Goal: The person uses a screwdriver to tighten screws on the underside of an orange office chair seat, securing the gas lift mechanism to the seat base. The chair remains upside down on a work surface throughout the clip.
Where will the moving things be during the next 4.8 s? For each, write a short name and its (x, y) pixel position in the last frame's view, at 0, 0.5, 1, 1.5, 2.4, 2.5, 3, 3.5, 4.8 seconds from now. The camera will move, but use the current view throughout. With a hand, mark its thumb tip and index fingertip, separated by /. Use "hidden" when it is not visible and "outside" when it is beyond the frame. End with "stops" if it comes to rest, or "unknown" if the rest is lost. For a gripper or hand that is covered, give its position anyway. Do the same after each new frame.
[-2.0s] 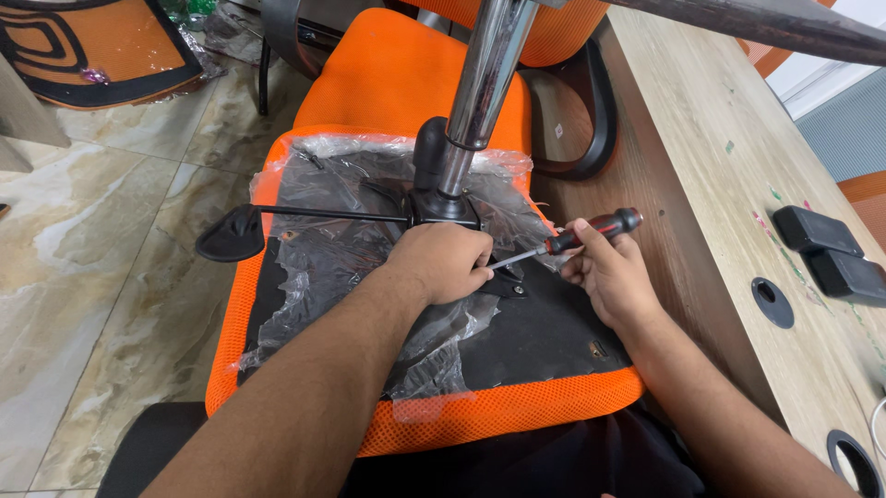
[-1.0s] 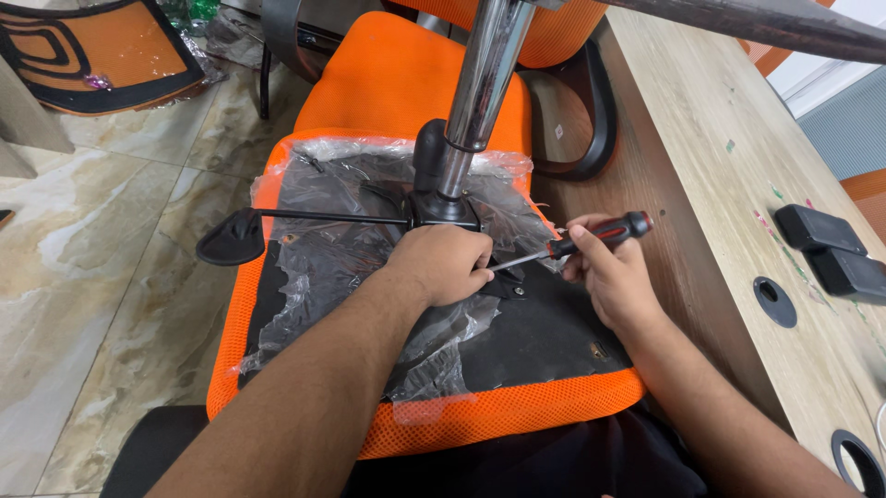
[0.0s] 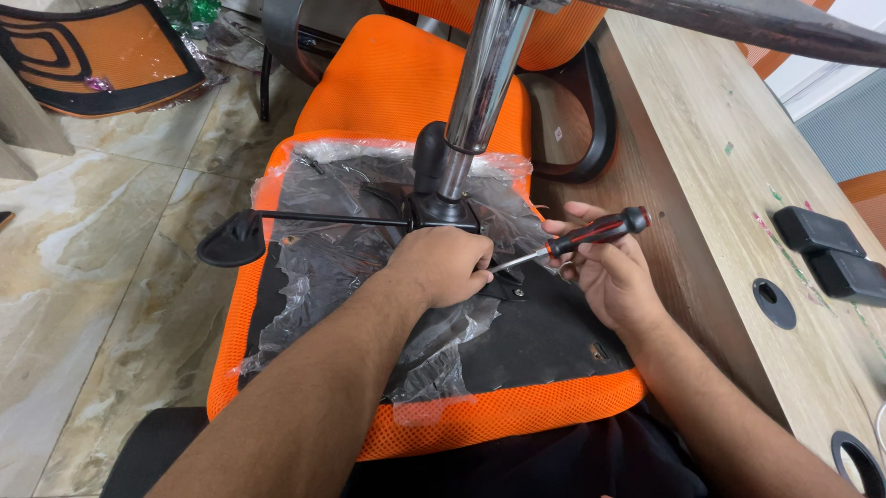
right hand: (586, 247)/(572, 208) (583, 239)/(574, 217) (579, 237)/(577, 216) (584, 241)/(581, 219) (590, 232)/(576, 223) (590, 240)/(578, 219) (587, 234)/(577, 221) (582, 227)/(569, 229) (591, 236)/(581, 220)

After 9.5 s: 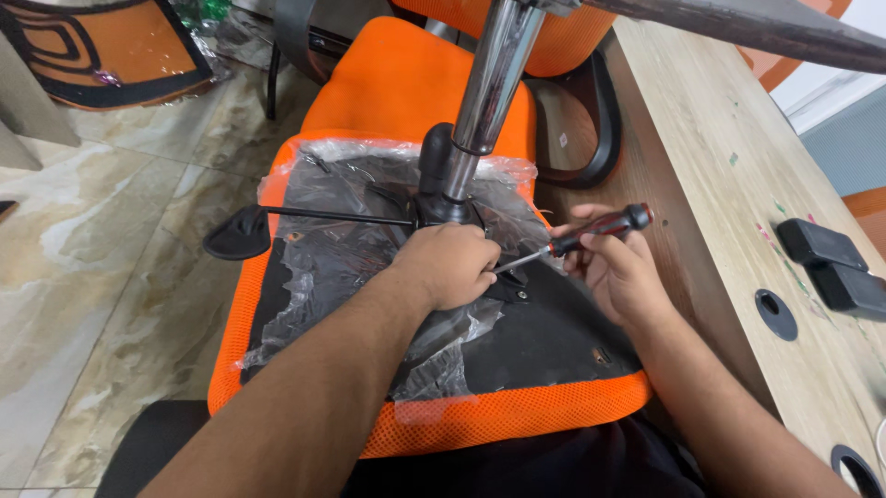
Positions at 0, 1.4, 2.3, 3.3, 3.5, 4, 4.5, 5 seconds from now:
red and black screwdriver: (574, 239) (555, 217) (560, 228) stops
right hand: (588, 236)/(582, 220) (555, 201)/(561, 202) (564, 207)/(555, 199) (562, 205)/(556, 211) (571, 206)/(557, 210) (559, 205)/(560, 210) (564, 208)/(563, 208) (568, 205)/(564, 208)

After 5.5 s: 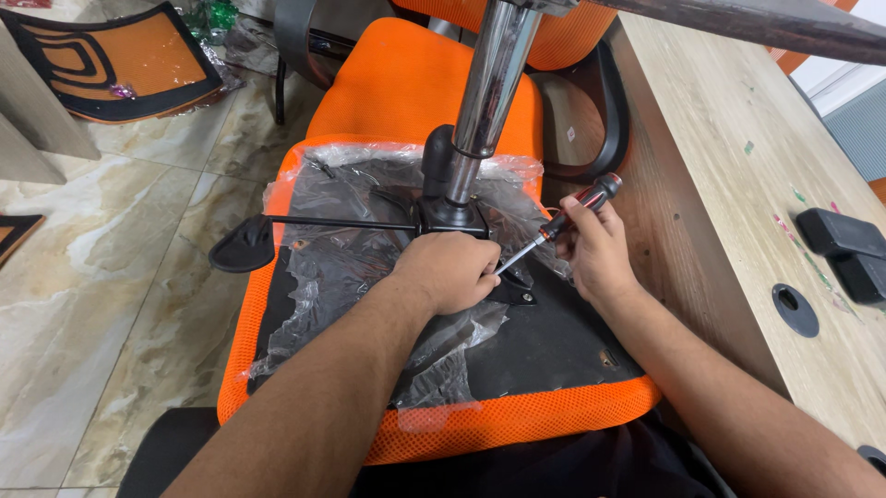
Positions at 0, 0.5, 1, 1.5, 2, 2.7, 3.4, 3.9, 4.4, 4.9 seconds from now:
red and black screwdriver: (559, 223) (558, 223) (557, 222) (558, 222) (574, 217) (591, 219) (586, 214) (564, 212) (563, 207) (559, 205)
left hand: (495, 283)/(480, 276) (492, 283)/(481, 274) (492, 283)/(481, 273) (491, 283)/(481, 274) (499, 290)/(498, 276) (529, 302)/(525, 290) (532, 301)/(522, 292) stops
right hand: (571, 203)/(570, 202) (568, 201)/(570, 206) (570, 199)/(568, 203) (570, 200)/(568, 200) (588, 209)/(585, 182) (599, 201)/(614, 164) (595, 203)/(608, 169) (575, 193)/(565, 180) (596, 165)/(558, 183) (582, 175)/(545, 187)

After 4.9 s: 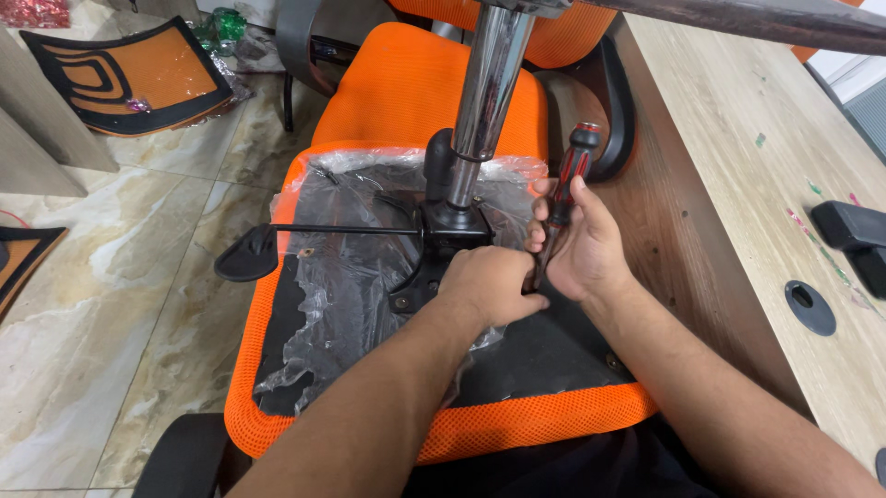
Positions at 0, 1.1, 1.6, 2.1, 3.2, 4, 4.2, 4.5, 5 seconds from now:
right hand: (585, 176)/(548, 189) (612, 172)/(568, 189) (609, 170)/(554, 181) (597, 167)/(552, 183) (600, 171)/(561, 186) (590, 176)/(547, 182) (594, 174)/(559, 186) (596, 174)/(551, 182) (596, 173)/(557, 185)

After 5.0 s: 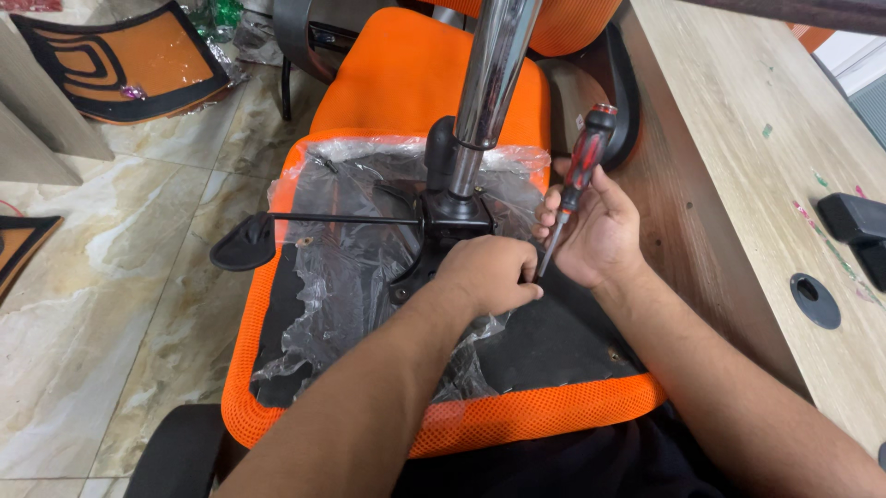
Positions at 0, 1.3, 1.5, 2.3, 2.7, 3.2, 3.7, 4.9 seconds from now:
red and black screwdriver: (572, 194) (580, 193) (579, 193) (581, 190) (582, 190) (585, 192) (584, 208) (590, 194)
left hand: (536, 298)/(524, 283) (505, 261)/(506, 259) (503, 272)/(504, 269) (499, 272)/(502, 271) (498, 273)/(502, 272) (498, 272)/(501, 271) (498, 273)/(501, 272) (535, 294)/(522, 281)
right hand: (602, 161)/(563, 173) (612, 162)/(572, 174) (612, 163)/(565, 170) (618, 161)/(575, 172) (612, 162)/(582, 172) (610, 166)/(584, 169) (604, 169)/(580, 175) (616, 166)/(597, 144)

